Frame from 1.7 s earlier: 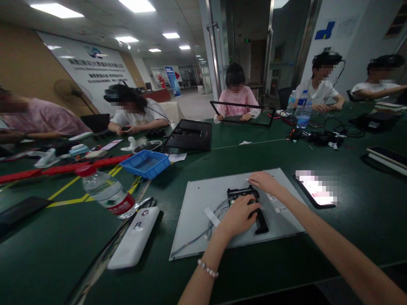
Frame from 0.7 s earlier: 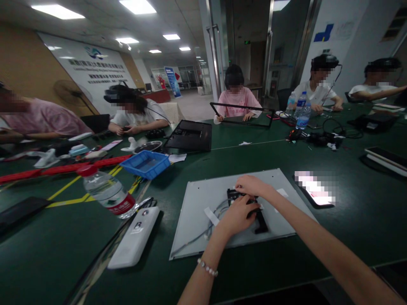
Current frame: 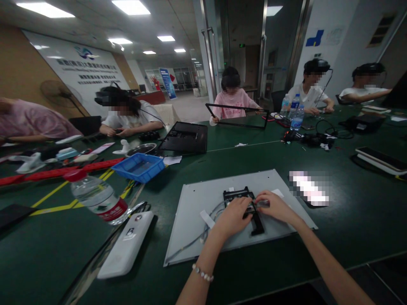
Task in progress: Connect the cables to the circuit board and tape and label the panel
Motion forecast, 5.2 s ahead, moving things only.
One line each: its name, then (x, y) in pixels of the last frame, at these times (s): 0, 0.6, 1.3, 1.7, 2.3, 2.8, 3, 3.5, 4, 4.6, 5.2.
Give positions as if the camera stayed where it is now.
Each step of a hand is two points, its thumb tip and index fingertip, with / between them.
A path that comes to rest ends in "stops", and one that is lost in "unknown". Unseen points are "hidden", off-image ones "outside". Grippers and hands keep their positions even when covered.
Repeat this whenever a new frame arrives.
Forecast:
long white tape strip: (207, 219) (207, 219) (207, 219) (206, 215) (204, 208) (203, 204) (203, 205) stops
small white tape piece: (231, 189) (231, 189) (231, 189) (231, 189) (231, 189) (231, 189) (231, 189) (235, 185) stops
short white tape strip: (256, 204) (257, 204) (257, 205) (265, 200) (265, 200) (265, 201) (265, 201) (266, 200) (265, 200) (266, 201) (257, 205)
left hand: (251, 216)/(255, 202) (251, 217)/(254, 201) (252, 215)/(256, 200) (227, 216)/(227, 204) (205, 216)/(210, 213) (213, 214)/(215, 208) (228, 197)/(230, 194) (233, 186)/(233, 188) (237, 186)/(236, 184) (239, 214)/(234, 191) (247, 222)/(250, 198)
right hand: (260, 209)/(256, 205) (261, 205)/(259, 205) (260, 205)/(257, 205) (268, 200)/(265, 200) (271, 198)/(266, 197) (267, 205)/(264, 201) (268, 204)/(265, 200) (270, 201)/(265, 199) (270, 201)/(265, 199) (269, 202)/(264, 200) (259, 202)/(256, 203)

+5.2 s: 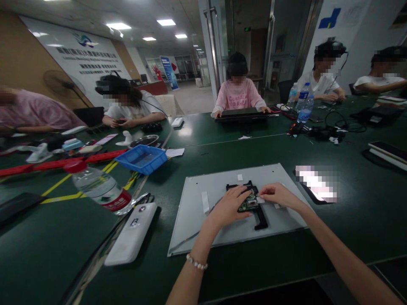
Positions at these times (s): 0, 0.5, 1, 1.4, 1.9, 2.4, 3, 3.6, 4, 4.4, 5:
left hand: (250, 216)/(253, 192) (250, 214)/(255, 195) (260, 214)/(264, 201) (261, 214)/(263, 206) (260, 215)/(262, 207) (260, 214)/(262, 207) (261, 215)/(262, 204) (260, 215)/(262, 205) (260, 215)/(262, 204) stops
right hand: (262, 196)/(259, 197) (261, 200)/(258, 198) (263, 200)/(258, 199) (261, 192)/(256, 189) (242, 185)/(237, 179) (243, 181)/(240, 181) (239, 183)/(235, 180) (241, 180)/(239, 183) (239, 182)/(236, 181) (237, 182)/(233, 182) (237, 184)/(233, 185)

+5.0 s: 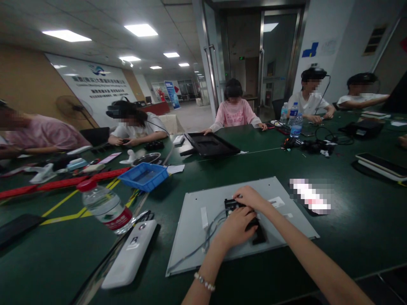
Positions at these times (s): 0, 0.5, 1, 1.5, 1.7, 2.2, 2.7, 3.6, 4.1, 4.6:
long white tape strip: (204, 218) (204, 218) (204, 218) (204, 218) (204, 218) (204, 218) (204, 218) (204, 218) (205, 212) (213, 218)
left hand: (256, 229)/(260, 218) (256, 227)/(259, 215) (254, 225)/(259, 212) (255, 227)/(259, 213) (255, 227)/(259, 214) (255, 227)/(259, 214) (255, 226)/(259, 213) (216, 214)/(218, 204) (208, 221)/(210, 226) (226, 223)/(223, 227)
right hand: (236, 199)/(233, 199) (262, 174)/(260, 160) (348, 131)/(382, 113) unknown

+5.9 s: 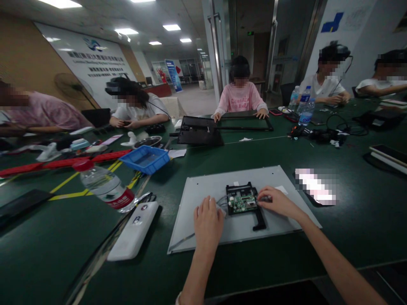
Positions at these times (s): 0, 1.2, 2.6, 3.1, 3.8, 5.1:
left hand: (217, 210)/(216, 199) (223, 217)/(221, 206) (217, 212)/(218, 201) (241, 192)/(241, 184) (240, 198)/(236, 183) (241, 199)/(236, 183)
right hand: (260, 203)/(258, 202) (261, 200)/(260, 201) (263, 200)/(261, 200) (266, 194)/(265, 196) (245, 189)/(238, 182) (244, 186)/(243, 188)

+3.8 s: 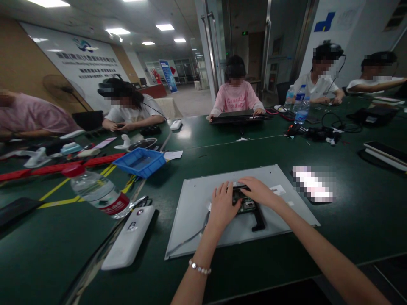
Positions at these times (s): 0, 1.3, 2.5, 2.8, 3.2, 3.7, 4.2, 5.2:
long white tape strip: (210, 208) (210, 208) (210, 208) (210, 208) (210, 208) (210, 208) (205, 206) (198, 203)
short white tape strip: hidden hidden hidden hidden hidden (258, 198) (260, 196) (266, 194)
left hand: (239, 199)/(234, 184) (240, 200)/(234, 184) (244, 200)/(244, 190) (244, 201)/(244, 190) (244, 201)/(245, 192) (243, 201)/(245, 193) (228, 216)/(226, 199) (198, 217)/(203, 203)
right hand: (243, 189)/(237, 183) (243, 187)/(242, 189) (261, 205)/(258, 202) (260, 203)/(257, 194) (260, 202)/(258, 198) (260, 198)/(258, 200) (262, 199)/(259, 194) (271, 194)/(267, 191)

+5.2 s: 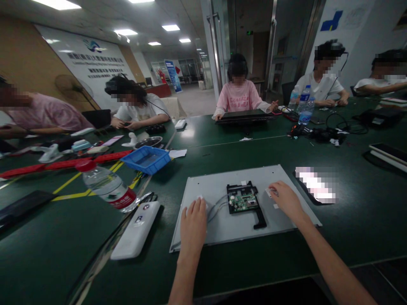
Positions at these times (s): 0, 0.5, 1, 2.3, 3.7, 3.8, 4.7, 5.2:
small white tape piece: (244, 183) (244, 183) (244, 183) (244, 182) (233, 176) stops
left hand: (201, 213)/(206, 200) (217, 203)/(214, 192) (244, 189)/(245, 180) (242, 188)/(243, 191) (234, 182)/(231, 182) (234, 185)/(232, 180) (237, 199)/(235, 185) (237, 200)/(234, 186)
right hand: (273, 192)/(269, 190) (271, 191)/(268, 188) (269, 192)/(265, 188) (270, 192)/(266, 189) (272, 191)/(268, 187) (273, 191)/(269, 186) (242, 182)/(237, 173) (241, 180)/(238, 179)

